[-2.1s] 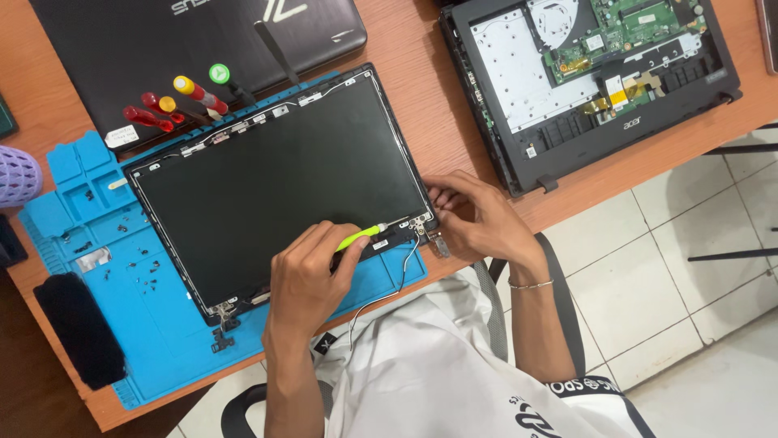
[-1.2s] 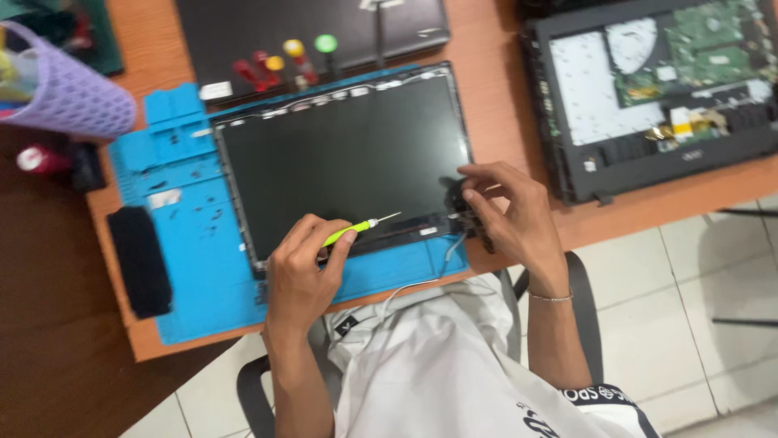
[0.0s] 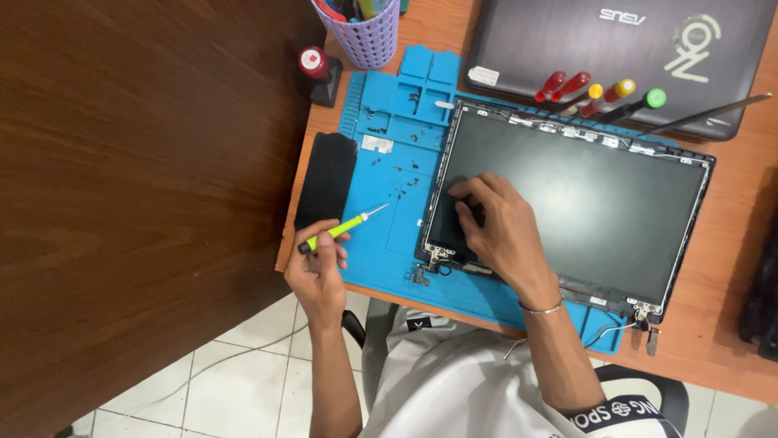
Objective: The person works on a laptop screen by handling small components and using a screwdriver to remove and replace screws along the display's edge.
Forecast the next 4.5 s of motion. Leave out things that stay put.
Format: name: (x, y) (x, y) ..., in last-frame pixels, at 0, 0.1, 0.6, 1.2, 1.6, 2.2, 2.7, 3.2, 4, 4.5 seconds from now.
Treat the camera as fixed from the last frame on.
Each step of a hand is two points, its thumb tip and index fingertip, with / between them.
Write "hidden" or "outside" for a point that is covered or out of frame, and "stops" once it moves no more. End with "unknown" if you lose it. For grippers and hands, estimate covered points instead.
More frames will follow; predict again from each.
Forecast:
lime-green precision screwdriver: (342, 229) (340, 220) (327, 182) (330, 185) (354, 184) (339, 183) (343, 181) (371, 186) (349, 190) (367, 191)
left hand: (325, 233)/(336, 226) (325, 227)/(329, 219) (305, 186)/(313, 180) (311, 187)/(320, 183) (341, 184)/(344, 179) (322, 184)/(328, 180) (328, 181)/(334, 177) (345, 190)/(352, 184) (334, 192)/(338, 189) (358, 193)/(356, 188)
right hand: (459, 208)/(457, 195) (450, 202)/(449, 187) (420, 175)/(417, 165) (420, 169)/(418, 165) (435, 170)/(432, 162) (419, 185)/(420, 175) (437, 155)/(441, 157) (449, 164)/(441, 166) (425, 174)/(420, 167) (451, 165)/(449, 154)

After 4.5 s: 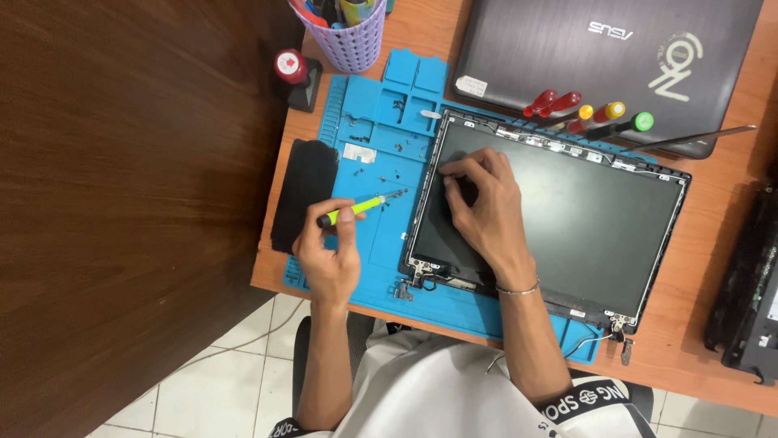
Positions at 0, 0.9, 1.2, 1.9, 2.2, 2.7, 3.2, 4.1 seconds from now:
lime-green precision screwdriver: (360, 207) (330, 196) (316, 184) (309, 177) (306, 178) (321, 184) (305, 165) (325, 159)
left hand: (350, 210)/(348, 203) (316, 200)/(317, 193) (303, 190)/(304, 183) (297, 181)/(297, 174) (293, 183)/(294, 176) (303, 179)/(309, 178) (291, 171)/(293, 167) (320, 164)/(315, 157)
right hand: (448, 182)/(445, 171) (417, 194)/(422, 182) (417, 190)/(420, 178) (386, 162)/(377, 119) (403, 164)/(399, 140) (414, 185)/(412, 166) (408, 185)/(405, 165) (410, 179)/(410, 165)

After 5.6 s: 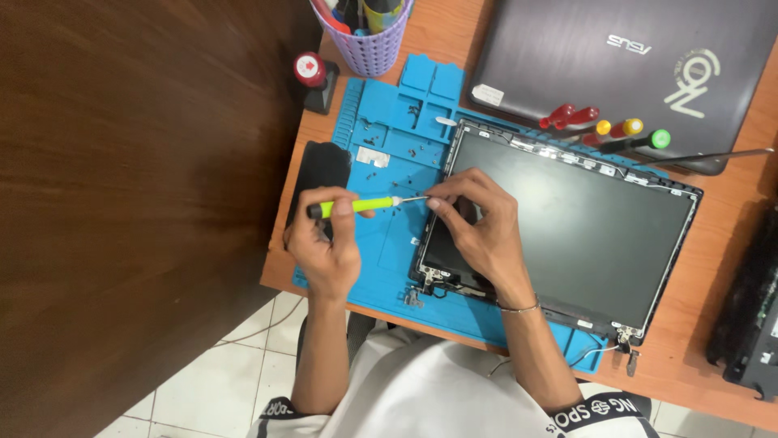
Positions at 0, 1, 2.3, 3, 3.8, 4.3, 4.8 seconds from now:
lime-green precision screwdriver: (363, 204) (574, 290) (692, 406) (571, 339) (342, 232) (334, 211) (305, 202)
left hand: (345, 198)/(349, 198) (588, 288)/(569, 277) (710, 419)/(694, 404) (578, 340)/(566, 327) (336, 249)/(326, 246) (327, 222)/(330, 211) (344, 226)/(295, 195)
right hand: (430, 202)/(430, 192) (572, 291)/(575, 284) (666, 384)/(678, 369) (576, 334)/(579, 324) (434, 220)/(431, 213) (418, 207)/(423, 194) (424, 181)/(421, 151)

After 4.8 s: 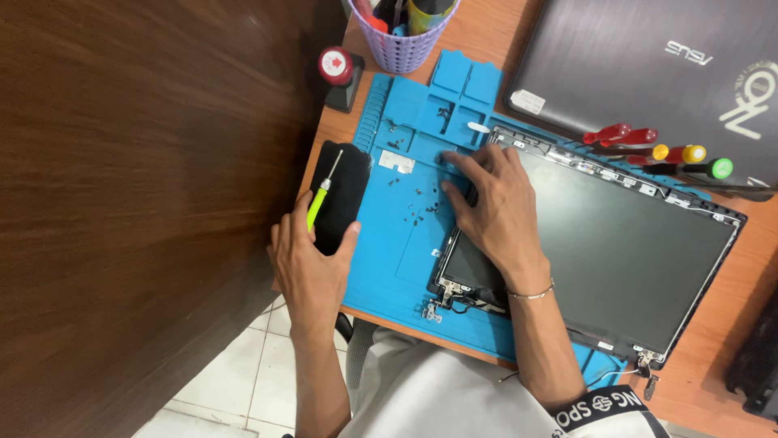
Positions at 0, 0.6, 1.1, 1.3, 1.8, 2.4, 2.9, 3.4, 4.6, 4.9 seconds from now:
lime-green precision screwdriver: (319, 201) (338, 219) (363, 244) (363, 248) (367, 261) (381, 276) (491, 295) (656, 380) hidden hidden
left hand: (358, 228)/(309, 193) (344, 226)/(324, 205) (354, 248)/(353, 246) (354, 251)/(352, 251) (356, 265)/(356, 266) (369, 279)/(367, 274) (481, 300)/(479, 286) (649, 381)/(632, 373) (689, 425)/(667, 415) (666, 433)/(692, 433)
right hand: (446, 187)/(445, 156) (417, 235)/(416, 216) (422, 235)/(419, 219) (423, 239)/(419, 222) (416, 250)/(413, 230) (431, 262)/(426, 246) (512, 292)/(514, 268) (651, 372)/(669, 349) (660, 390)/(669, 375) (663, 393)/(671, 378)

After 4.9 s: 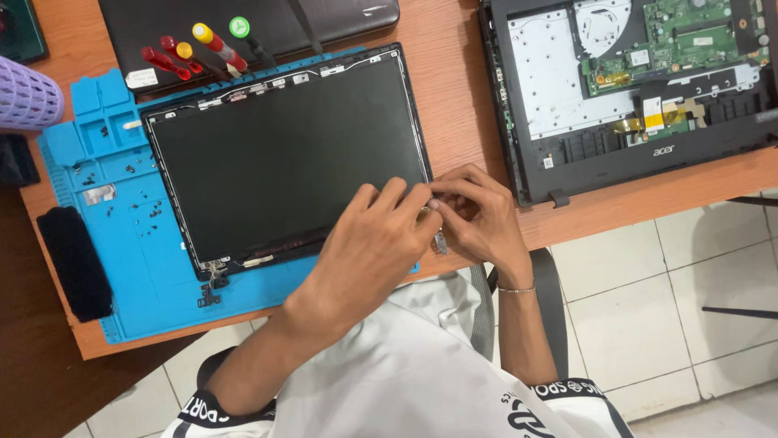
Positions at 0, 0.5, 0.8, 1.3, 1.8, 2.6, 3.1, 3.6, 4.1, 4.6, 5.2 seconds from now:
left hand: (400, 236)/(414, 220) (409, 235)/(422, 223) (406, 234)/(419, 216) (402, 225)/(407, 211) (405, 234)/(414, 221) (393, 225)/(396, 216) (406, 233)/(410, 225) (405, 238)/(411, 229) (399, 234)/(403, 220) stops

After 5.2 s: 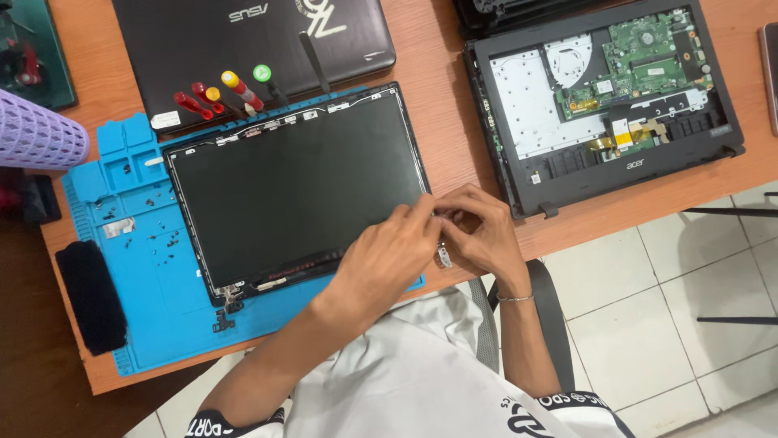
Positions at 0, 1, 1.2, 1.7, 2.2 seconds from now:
lime-green precision screwdriver: hidden (297, 92) (282, 63) (265, 37) (271, 35)
left hand: (408, 243)/(416, 230) (311, 95)/(300, 84) (286, 61)/(275, 50) (278, 32)/(261, 24) (288, 29)/(272, 20)
right hand: (441, 220)/(436, 202) (386, 139)/(380, 117) (371, 119)/(367, 98) (337, 92)/(329, 70) (338, 95)/(331, 72)

